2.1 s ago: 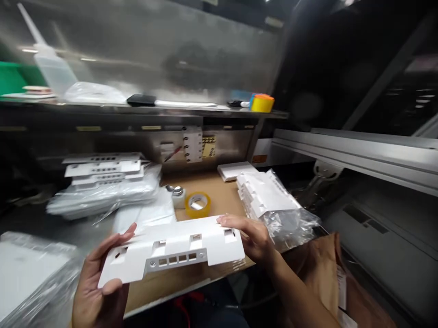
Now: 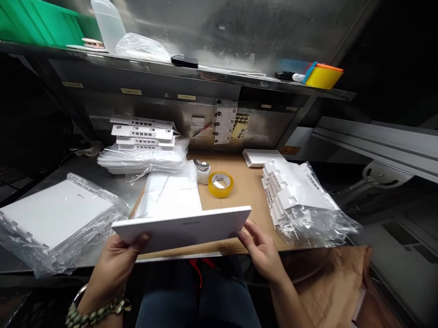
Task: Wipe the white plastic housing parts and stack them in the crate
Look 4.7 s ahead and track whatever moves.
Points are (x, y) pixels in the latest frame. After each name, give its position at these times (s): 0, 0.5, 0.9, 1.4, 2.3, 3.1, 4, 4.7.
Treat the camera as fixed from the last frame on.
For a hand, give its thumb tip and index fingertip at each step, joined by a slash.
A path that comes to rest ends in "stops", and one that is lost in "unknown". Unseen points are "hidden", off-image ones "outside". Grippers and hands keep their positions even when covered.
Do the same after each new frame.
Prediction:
white plastic router housing: (183, 229) (196, 233) (194, 263) (194, 266) (206, 235) (137, 224) (146, 216) (147, 224)
small white wiping cloth: (220, 183) (220, 183) (220, 183) (220, 183) (220, 183) (217, 179) (203, 160) (118, 288)
left hand: (152, 231)/(154, 220) (160, 231)/(162, 220) (140, 243)/(150, 232) (140, 245)/(148, 233) (112, 257)/(164, 229) (80, 241)/(96, 218) (103, 230)/(131, 202) (125, 237)/(113, 199)
right hand: (240, 232)/(233, 216) (239, 227)/(236, 219) (246, 230)/(242, 225) (248, 232)/(244, 227) (251, 230)/(252, 227) (216, 183)/(220, 183) (201, 163)/(203, 162) (131, 288)/(120, 287)

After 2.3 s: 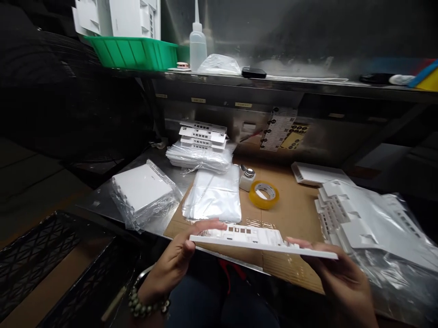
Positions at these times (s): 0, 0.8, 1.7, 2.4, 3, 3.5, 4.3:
white plastic router housing: (257, 243) (191, 211) (202, 207) (204, 214) (196, 227) (191, 235) (223, 242)
small white wiping cloth: (263, 193) (261, 189) (252, 167) (188, 261) (265, 231) (275, 215) (228, 209)
left hand: (190, 234)/(219, 224) (158, 212)/(165, 198) (175, 209)/(190, 191) (191, 220)/(181, 186) unknown
right hand: (306, 257)/(308, 254) (258, 192)/(263, 193) (250, 169)/(251, 169) (193, 265)/(187, 260) (263, 236)/(260, 231) (273, 214)/(271, 213) (237, 213)/(234, 207)

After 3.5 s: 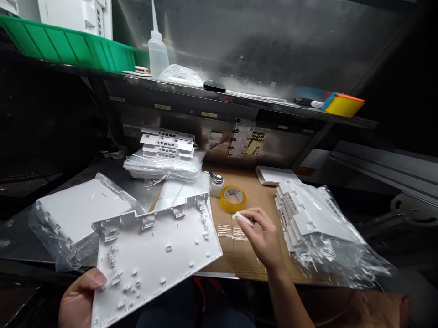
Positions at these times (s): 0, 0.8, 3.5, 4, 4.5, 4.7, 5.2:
white plastic router housing: (156, 257) (190, 258) hidden hidden hidden (254, 246) (263, 246)
small white wiping cloth: (241, 218) (191, 220) (232, 197) stops
clear plastic bag: (183, 193) (183, 193) (183, 193) (183, 193) (183, 193) (183, 193) (194, 209)
left hand: (105, 282)/(113, 236) (181, 269)/(172, 220) unknown
right hand: (238, 217)/(236, 216) (200, 223)/(197, 218) unknown

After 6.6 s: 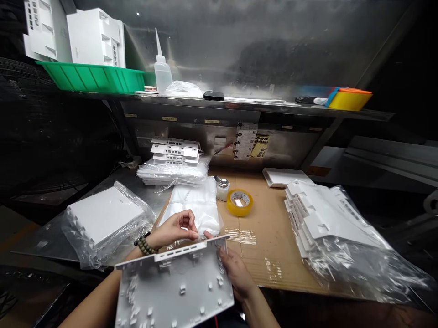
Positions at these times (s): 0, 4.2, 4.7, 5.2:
white plastic router housing: (177, 287) (104, 213) stops
white plastic router housing: (175, 143) (170, 167) (172, 253) (183, 249)
clear plastic bag: (192, 210) (106, 220) stops
left hand: (201, 235)/(191, 226) (58, 221)/(114, 204) unknown
right hand: (220, 247)/(206, 238) (207, 158)/(206, 163) (261, 222)/(245, 237) (259, 225)/(241, 216)

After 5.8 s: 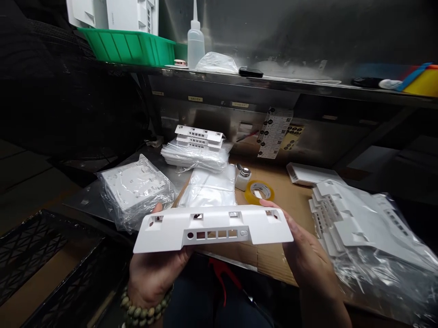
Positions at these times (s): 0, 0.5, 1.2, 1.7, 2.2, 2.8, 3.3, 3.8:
white plastic router housing: (214, 228) (212, 228) (215, 210) (209, 217) (210, 221) (211, 233) (213, 232) (232, 233)
left hand: (158, 206)/(185, 205) (159, 207)/(187, 199) (151, 219)/(173, 195) (146, 234)/(167, 201) unknown
right hand: (288, 220)/(267, 206) (287, 220)/(266, 206) (283, 221)/(266, 210) (279, 231)/(265, 219) (277, 235)/(265, 223) (282, 244)/(270, 230) (279, 231)/(275, 212) (281, 239)/(275, 231)

